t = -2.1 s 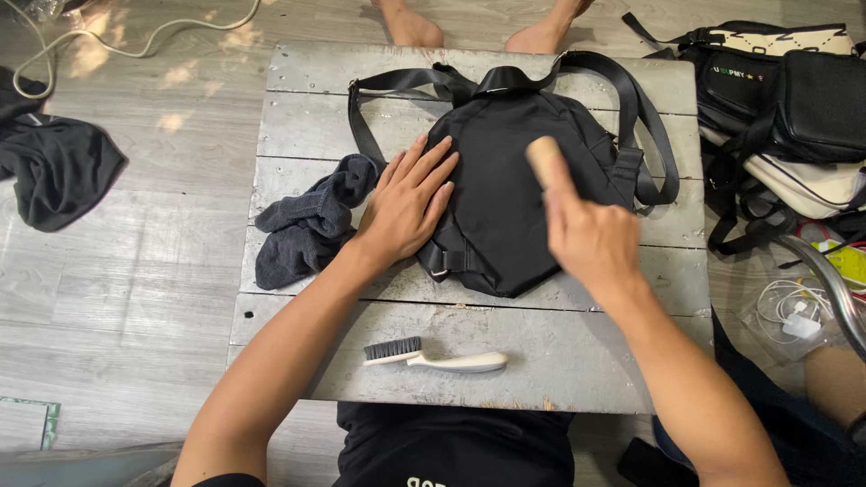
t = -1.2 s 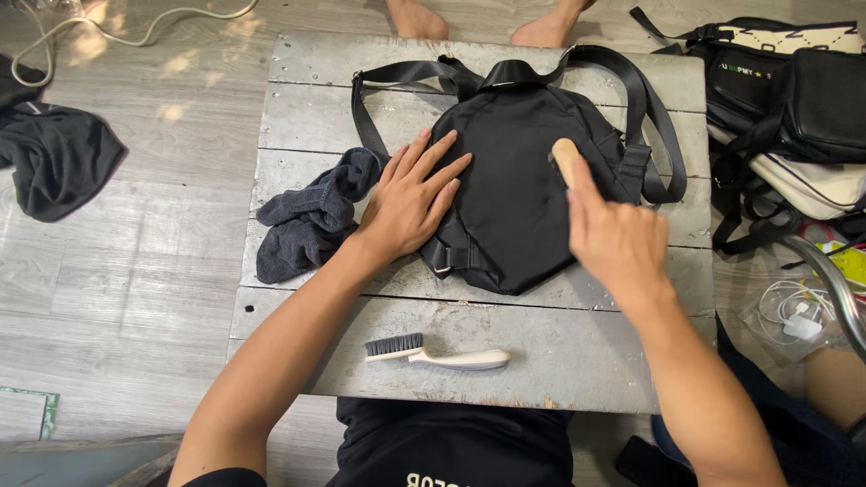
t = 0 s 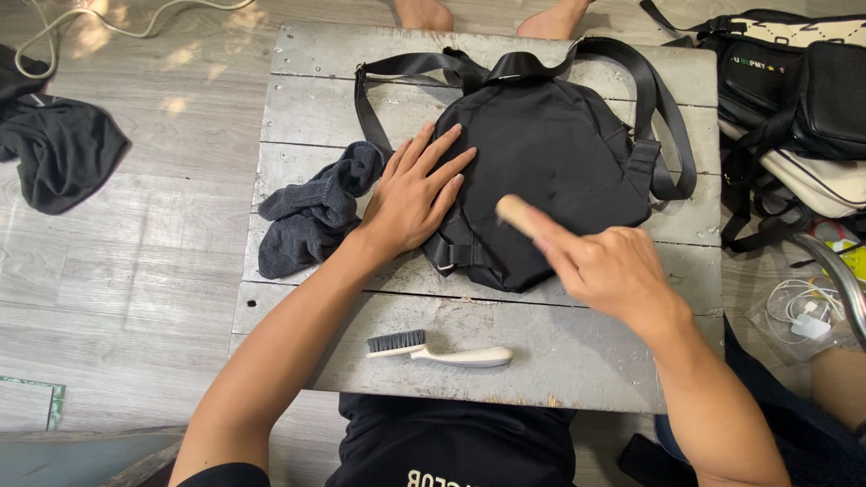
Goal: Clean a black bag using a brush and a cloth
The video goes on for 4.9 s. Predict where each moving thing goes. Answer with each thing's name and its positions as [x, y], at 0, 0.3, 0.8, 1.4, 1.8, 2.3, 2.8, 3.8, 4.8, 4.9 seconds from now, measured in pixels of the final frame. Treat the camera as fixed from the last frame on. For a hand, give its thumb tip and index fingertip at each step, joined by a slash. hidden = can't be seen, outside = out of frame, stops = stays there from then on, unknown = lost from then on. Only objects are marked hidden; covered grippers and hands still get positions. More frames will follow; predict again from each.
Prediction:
wooden brush: [525, 221] [502, 252] [542, 227] [540, 223] [573, 184] [500, 199] [600, 158] [578, 180] [587, 208] [525, 251]
left hand: [458, 180]/[477, 150] [458, 178]/[475, 149] [457, 179]/[473, 145] [458, 178]/[475, 147] [460, 180]/[476, 149] [452, 159]/[460, 143] [470, 193]/[486, 169] stops
right hand: [544, 242]/[520, 204] [529, 278]/[494, 242] [550, 262]/[535, 206] [544, 265]/[524, 204] [569, 219]/[557, 165] [513, 231]/[500, 195] [594, 191]/[599, 149] [585, 211]/[573, 153] [584, 256]/[575, 189] [547, 293]/[513, 232]

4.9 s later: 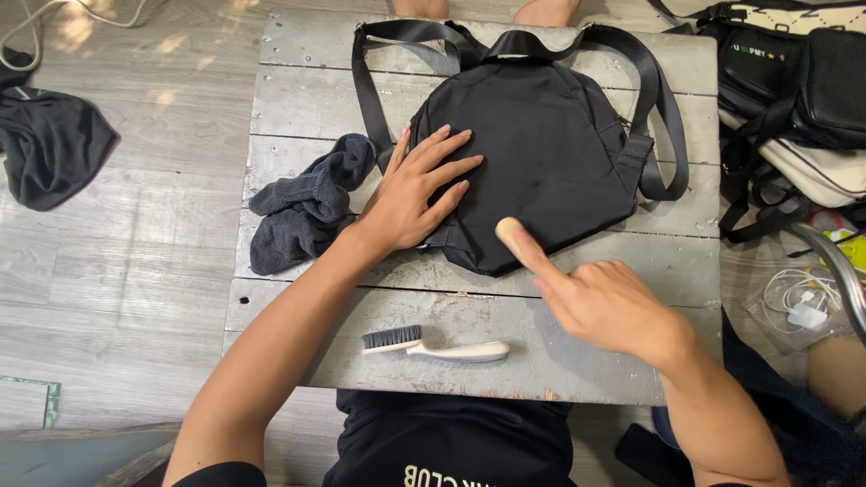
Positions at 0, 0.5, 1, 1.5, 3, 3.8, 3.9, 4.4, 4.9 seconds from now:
wooden brush: [521, 245] [522, 239] [573, 210] [581, 199] [563, 197] [520, 234] [559, 210] [584, 205] [541, 230]
right hand: [544, 287]/[509, 225] [537, 274]/[509, 219] [583, 250]/[577, 190] [579, 240]/[589, 179] [568, 233]/[568, 176] [541, 265]/[507, 210] [567, 249]/[568, 190] [599, 257]/[588, 180] [561, 268]/[527, 206]

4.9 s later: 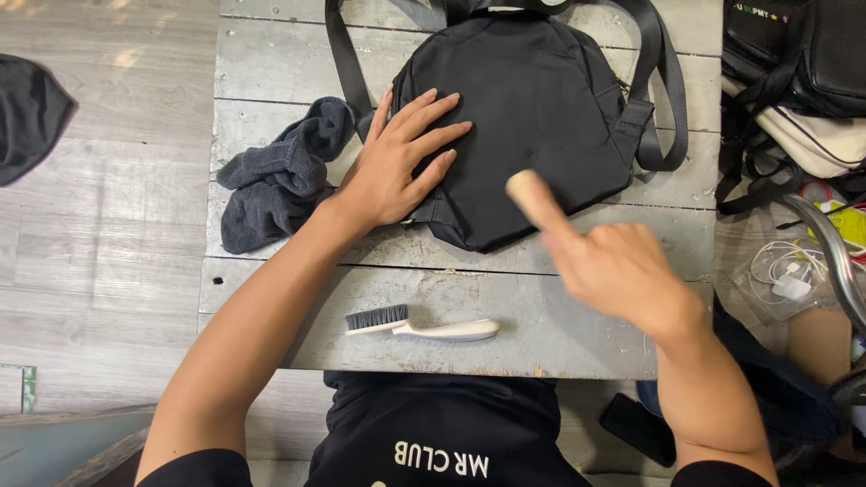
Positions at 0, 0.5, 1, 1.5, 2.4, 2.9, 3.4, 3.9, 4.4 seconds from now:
wooden brush: [536, 203] [477, 209] [518, 164] [538, 150] [454, 274] [477, 209] [489, 200] [471, 192] [452, 227]
left hand: [451, 155]/[470, 126] [448, 155]/[468, 126] [447, 154]/[464, 126] [407, 228]/[446, 180] [448, 180]/[491, 153] [448, 153]/[450, 110] [449, 264]/[482, 171] [440, 268]/[481, 172] [432, 277]/[480, 175]
right hand: [556, 243]/[522, 177] [498, 235]/[473, 199] [531, 197]/[510, 146] [554, 182]/[535, 145] [463, 277]/[467, 250] [487, 220]/[499, 210] [498, 213]/[509, 206] [507, 197]/[484, 182] [495, 223]/[469, 220]

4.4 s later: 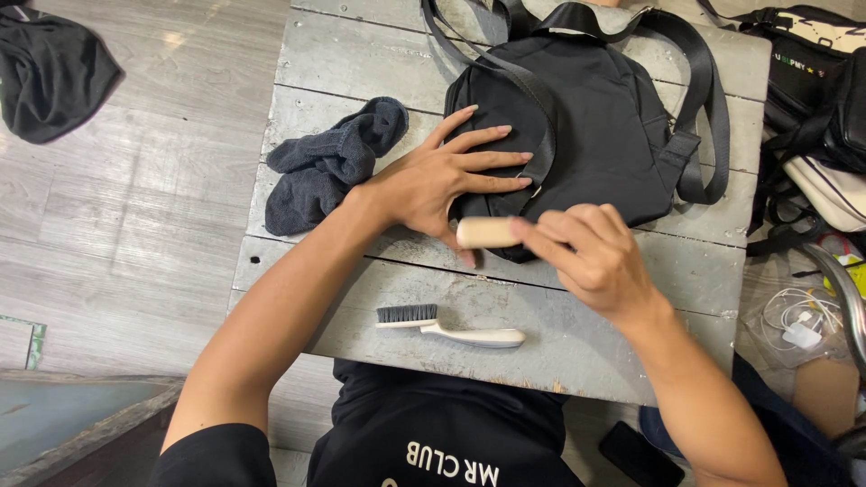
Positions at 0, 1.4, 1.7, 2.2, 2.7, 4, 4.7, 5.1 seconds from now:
wooden brush: [498, 233] [534, 203] [521, 208] [531, 206] [528, 229] [538, 200] [541, 194] [517, 220]
left hand: [470, 279]/[529, 186] [474, 272]/[532, 177] [478, 268]/[534, 180] [476, 267]/[532, 179] [477, 267]/[531, 181] [478, 267]/[529, 149] stops
right hand: [541, 233]/[516, 227] [569, 211]/[548, 196] [551, 222]/[537, 206] [562, 211]/[545, 197] [567, 225]/[544, 217] [568, 209]/[552, 195] [569, 206]/[551, 190] [546, 235]/[530, 217]

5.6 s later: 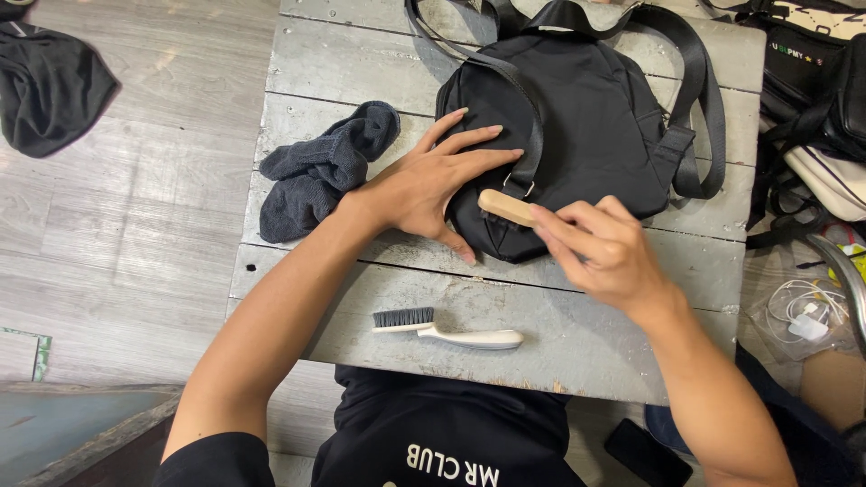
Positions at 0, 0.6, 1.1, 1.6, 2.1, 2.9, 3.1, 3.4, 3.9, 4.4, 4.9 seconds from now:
wooden brush: [516, 212] [512, 236] [570, 163] [619, 133] [582, 168] stops
dark blue-gray cloth: [322, 170] [322, 170] [322, 170] [322, 170] [400, 176] [551, 218] [550, 219] [553, 207] [474, 233] [511, 202] [487, 233]
left hand: [474, 270]/[518, 151] [473, 270]/[517, 152] [473, 281]/[522, 158] [403, 150]/[328, 131] [405, 126]/[397, 152] [527, 247]/[533, 226] [526, 262]/[534, 247] [481, 174]/[492, 162] [481, 183]/[510, 170] stops
right hand: [542, 227]/[532, 208] [554, 232]/[531, 226] [600, 178]/[596, 158] [622, 161]/[623, 135] [579, 202]/[629, 136] [571, 251]/[570, 197] [562, 237]/[578, 171] [560, 207]/[584, 199] [480, 261]/[468, 244] [524, 210]/[522, 194] [498, 253]/[494, 240]

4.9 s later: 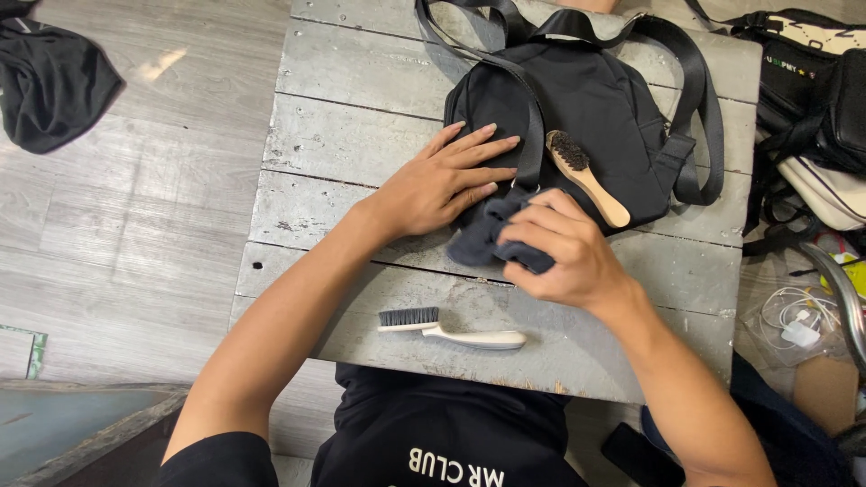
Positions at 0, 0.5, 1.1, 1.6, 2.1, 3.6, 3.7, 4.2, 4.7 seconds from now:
wooden brush: [586, 177] [586, 177] [586, 177] [586, 177] [586, 177] [687, 156] [685, 153] [683, 148] [751, 122]
black backpack: [559, 145] [559, 145] [559, 145] [559, 145] [559, 145] [559, 145] [559, 145] [563, 156] [569, 161]
dark blue-gray cloth: [495, 234] [481, 208] [461, 214] [487, 187] [415, 118] [355, 115] stops
left hand: [493, 188]/[516, 176] [471, 170]/[516, 153] [462, 155]/[498, 138] [450, 159]/[511, 117] [444, 131]/[440, 79] [469, 145]/[458, 127] [475, 151]/[454, 131] [463, 168]/[478, 144] [480, 220]/[484, 195]
right hand: [505, 254]/[502, 241] [491, 219]/[485, 200] [469, 254]/[460, 235] [488, 205]/[490, 179] [557, 176]/[600, 115] [641, 166]/[694, 204] [644, 167]/[684, 203] [643, 168]/[679, 196] [669, 143]/[706, 143]

